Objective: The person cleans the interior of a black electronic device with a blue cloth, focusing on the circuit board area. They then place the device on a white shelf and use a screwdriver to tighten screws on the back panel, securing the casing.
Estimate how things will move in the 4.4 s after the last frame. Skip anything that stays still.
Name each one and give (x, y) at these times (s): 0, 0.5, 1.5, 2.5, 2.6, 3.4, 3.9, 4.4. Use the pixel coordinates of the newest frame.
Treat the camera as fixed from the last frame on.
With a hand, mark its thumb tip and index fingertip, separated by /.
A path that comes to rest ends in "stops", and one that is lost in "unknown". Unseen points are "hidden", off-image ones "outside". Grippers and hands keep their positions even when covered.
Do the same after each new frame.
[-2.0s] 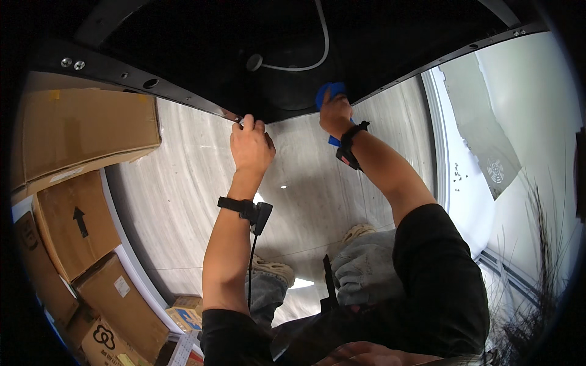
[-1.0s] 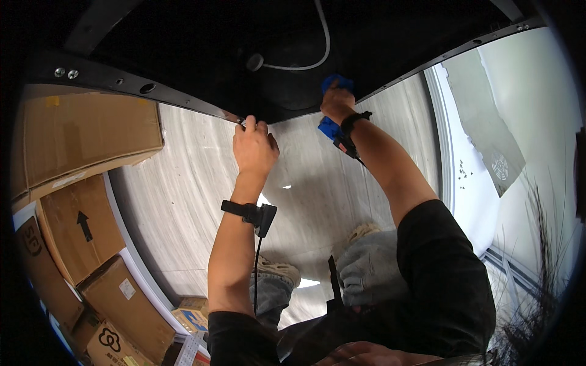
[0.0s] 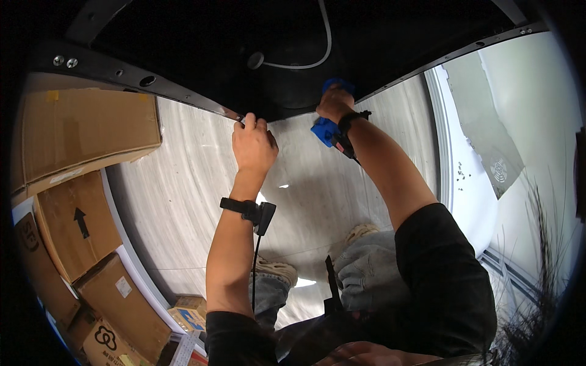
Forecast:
bright blue cloth: (335, 90) (284, 103) (286, 92) (323, 70) (318, 79) (300, 103) (305, 112) (297, 87)
right hand: (320, 105)/(336, 83) (284, 125)/(280, 102) (282, 105)/(276, 95) (325, 85)/(319, 68) (322, 93)/(314, 76) (271, 113)/(266, 107) (275, 121)/(272, 118) (265, 97)/(265, 88)

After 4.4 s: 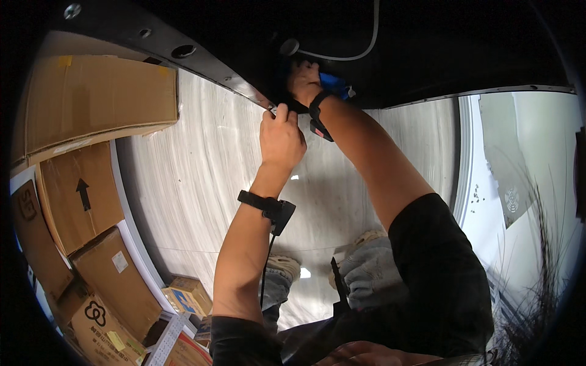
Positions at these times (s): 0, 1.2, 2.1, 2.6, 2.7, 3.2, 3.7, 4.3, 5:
bright blue cloth: (328, 82) (367, 86) (337, 99) (331, 116) (333, 115) (536, 109) (547, 75) (540, 67) (553, 79)
left hand: (294, 130)/(292, 119) (292, 129)/(292, 122) (291, 132)/(288, 122) (293, 133)/(292, 119) (290, 134)/(292, 120) (330, 76)/(355, 29) unknown
right hand: (294, 87)/(294, 77) (355, 96)/(368, 77) (312, 100)/(300, 86) (346, 127)/(330, 100) (351, 129)/(334, 98) (497, 166)/(547, 121) (527, 122)/(563, 91) (529, 110)/(557, 80) unknown

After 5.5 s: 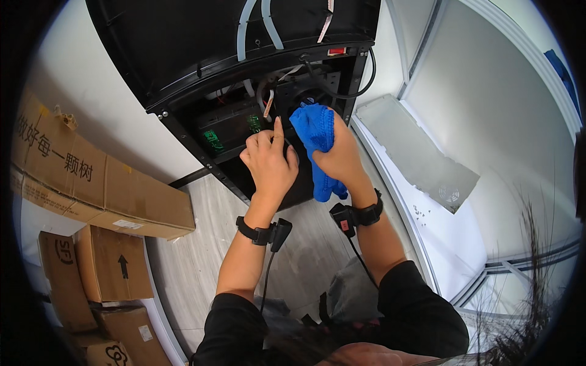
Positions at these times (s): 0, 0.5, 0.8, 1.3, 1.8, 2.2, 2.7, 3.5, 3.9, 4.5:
bright blue cloth: (317, 139) (321, 127) (310, 119) (312, 119) (323, 115) (328, 116) (300, 114) (293, 117) (292, 140) (338, 136)
left hand: (289, 149)/(279, 119) (286, 149)/(277, 120) (286, 150)/(276, 120) (283, 150)/(275, 120) (282, 150)/(274, 120) (282, 150)/(273, 120) (282, 149)/(273, 120) (282, 150)/(277, 129) (284, 154)/(279, 132) (284, 155)/(277, 122)
right hand: (321, 147)/(322, 111) (327, 140)/(326, 108) (320, 135)/(318, 104) (320, 136)/(317, 110) (333, 131)/(336, 99) (332, 133)/(342, 103) (315, 131)/(308, 96) (316, 135)/(291, 104) (315, 150)/(285, 130) (348, 152)/(334, 125)

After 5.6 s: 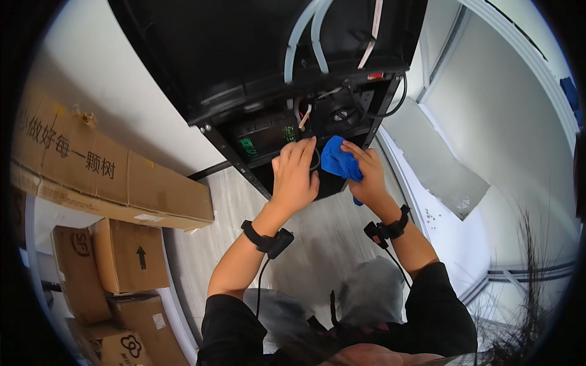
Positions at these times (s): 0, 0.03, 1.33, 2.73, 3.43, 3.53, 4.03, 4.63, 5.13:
black plastic back panel: hidden hidden (486, 13) (486, 13) (486, 13) (486, 13) (483, 17) outside hidden

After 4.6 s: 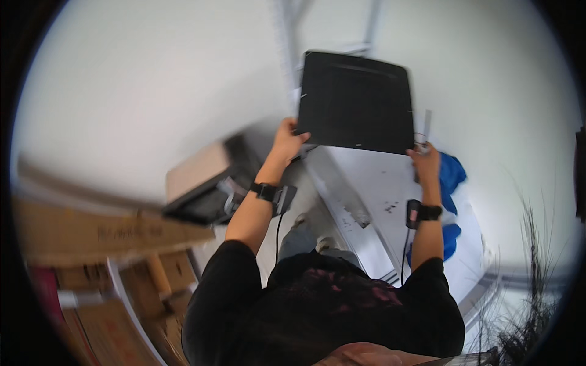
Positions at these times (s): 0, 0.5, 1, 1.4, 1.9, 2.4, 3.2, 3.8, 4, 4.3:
grey-handled screwdriver: (424, 146) (328, 174) (268, 191) (278, 196) (276, 190) (273, 193) (275, 191) (274, 188) (274, 188) (267, 187)
black plastic back panel: (356, 102) (231, 156) (227, 201) (239, 209) (236, 204) (236, 208) (233, 206) (231, 197) (231, 197) (226, 197)
left hand: (307, 134)/(302, 123) (208, 234)/(196, 221) (201, 235)/(198, 232) (203, 227)/(202, 228) (197, 226)/(197, 228) (196, 227)/(196, 226) (195, 228)/(194, 229) (199, 218)/(188, 207) (199, 213)/(190, 208) (200, 212)/(190, 208)
right hand: (409, 151)/(416, 151) (318, 166)/(319, 152) (271, 187)/(278, 180) (280, 194)/(282, 188) (277, 188)/(280, 183) (276, 191)/(278, 185) (275, 190)/(282, 184) (274, 184)/(282, 182) (275, 185)/(281, 185) (269, 181)/(277, 177)

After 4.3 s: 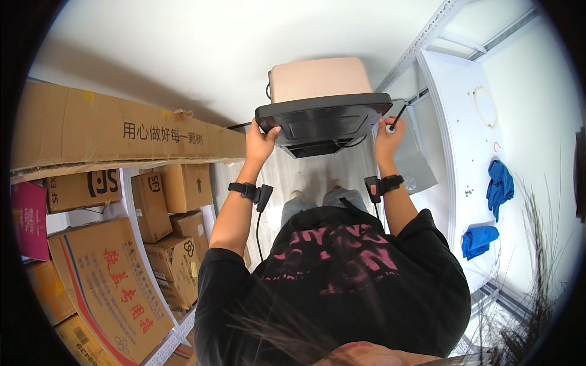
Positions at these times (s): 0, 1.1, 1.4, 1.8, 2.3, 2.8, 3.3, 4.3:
grey-handled screwdriver: (390, 128) (344, 114) (355, 115) (373, 107) (389, 128) (419, 186) (453, 232) (455, 231)
black plastic back panel: (322, 120) (322, 121) (323, 120) (327, 117) (331, 120) (338, 124) (321, 121) (321, 121)
left hand: (279, 127)/(265, 119) (299, 118)/(295, 98) (298, 116)/(293, 100) (298, 115)/(293, 100) (300, 118)/(294, 100) (351, 115)/(352, 104) (452, 178)/(457, 173) (463, 183)/(462, 181)
right hand: (377, 120)/(387, 120) (332, 115)/(347, 94) (347, 114)/(360, 92) (361, 112)/(376, 92) (374, 124)/(396, 105) (412, 188)/(422, 179) (453, 233)/(453, 226) (450, 241)/(456, 227)

